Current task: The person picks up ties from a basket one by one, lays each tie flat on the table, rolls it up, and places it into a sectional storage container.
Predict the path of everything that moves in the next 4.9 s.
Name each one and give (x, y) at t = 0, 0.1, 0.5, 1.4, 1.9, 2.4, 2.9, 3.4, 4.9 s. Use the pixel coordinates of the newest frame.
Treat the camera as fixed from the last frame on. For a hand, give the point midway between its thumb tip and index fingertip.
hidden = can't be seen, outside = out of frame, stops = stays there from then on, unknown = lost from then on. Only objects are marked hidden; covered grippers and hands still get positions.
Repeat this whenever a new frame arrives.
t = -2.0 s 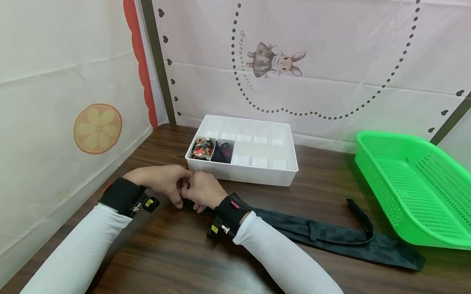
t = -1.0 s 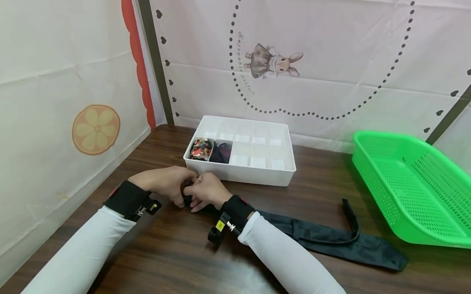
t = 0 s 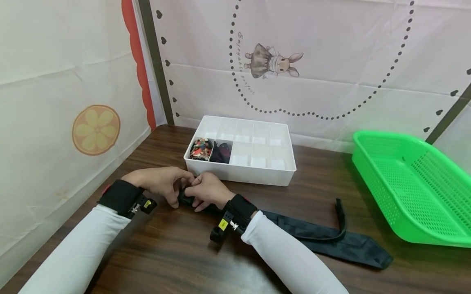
dark teal necktie: (283, 224) (281, 223) (280, 223) (281, 226) (294, 234) (287, 225) (279, 217) (283, 221) (233, 206)
left hand: (177, 198) (178, 197) (179, 194) (177, 193) (180, 198) (179, 199) (183, 191) (185, 187) (195, 197)
right hand: (179, 193) (179, 193) (180, 191) (181, 188) (179, 193) (183, 189) (186, 188) (190, 186) (199, 190)

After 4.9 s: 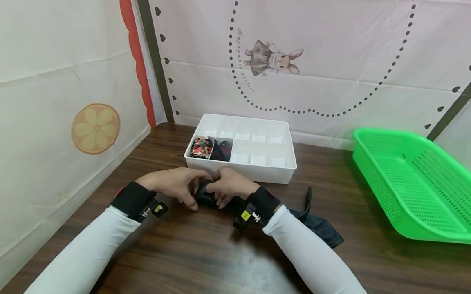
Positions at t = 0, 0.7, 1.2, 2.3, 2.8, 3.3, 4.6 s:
dark teal necktie: (234, 204) (237, 207) (217, 198) (216, 195) (216, 193) (221, 194) (218, 197)
left hand: (196, 195) (204, 193) (207, 194) (207, 194) (205, 193) (215, 183) (206, 193)
right hand: (199, 189) (207, 183) (207, 189) (203, 187) (213, 185) (206, 182) (214, 188)

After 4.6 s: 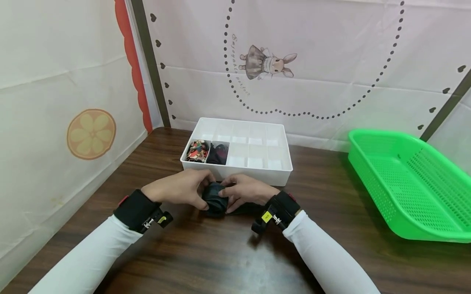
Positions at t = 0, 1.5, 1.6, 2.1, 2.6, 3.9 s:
dark teal necktie: (214, 200) (213, 203) (216, 204) (218, 212) (222, 204) hidden
left hand: (202, 196) (211, 190) (215, 190) (205, 197) (215, 193) unknown
right hand: (210, 191) (207, 188) (207, 189) (216, 199) (220, 202) unknown

